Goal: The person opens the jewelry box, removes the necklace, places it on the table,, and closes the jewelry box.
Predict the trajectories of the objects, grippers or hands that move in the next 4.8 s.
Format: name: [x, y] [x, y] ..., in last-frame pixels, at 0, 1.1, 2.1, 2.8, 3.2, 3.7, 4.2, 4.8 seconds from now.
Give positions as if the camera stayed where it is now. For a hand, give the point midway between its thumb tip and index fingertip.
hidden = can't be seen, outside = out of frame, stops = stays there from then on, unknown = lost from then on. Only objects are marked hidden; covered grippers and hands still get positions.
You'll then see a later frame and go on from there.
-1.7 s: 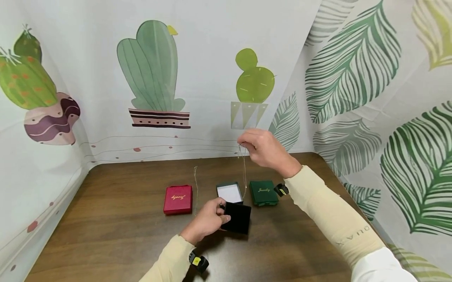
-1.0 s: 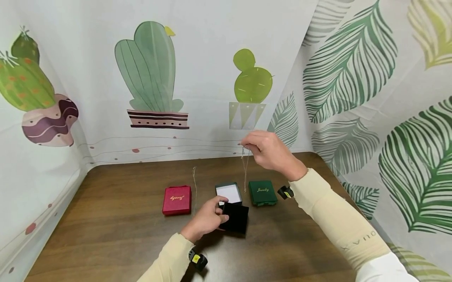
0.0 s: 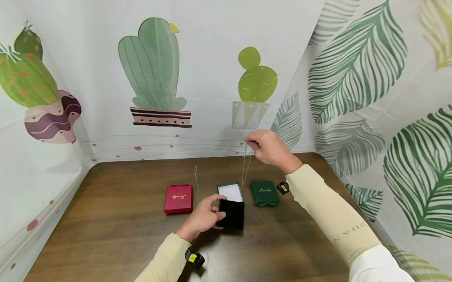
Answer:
thin chain necklace with pendant: [246, 163] [243, 187] [244, 192] [247, 212] stops
black square foam insert: [231, 214] [223, 208] [224, 205] [232, 205] [234, 205] [236, 201] [242, 192] [242, 190]
left hand: [228, 207] [220, 202] [221, 199] [228, 199] [229, 198] [226, 194] stops
right hand: [248, 142] [252, 213] [249, 220] [239, 205] [238, 206] [240, 202] [245, 194] [245, 192]

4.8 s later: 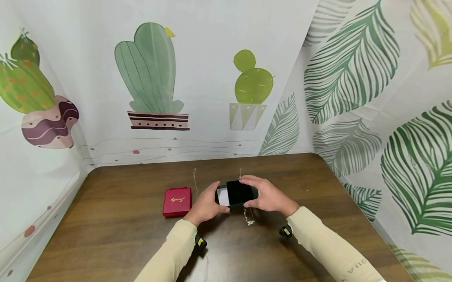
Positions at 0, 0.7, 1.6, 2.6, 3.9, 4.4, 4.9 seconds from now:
black square foam insert: [240, 192] [236, 192] [233, 193] [228, 195] stops
right hand: [243, 193] [240, 195] [235, 197] [231, 200] stops

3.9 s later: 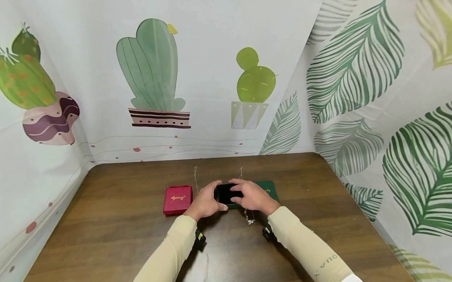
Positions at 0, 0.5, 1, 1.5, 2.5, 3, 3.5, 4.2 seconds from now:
right hand: [232, 196] [232, 196] [232, 197] [232, 196] [257, 190] [268, 195] [269, 194] [265, 192]

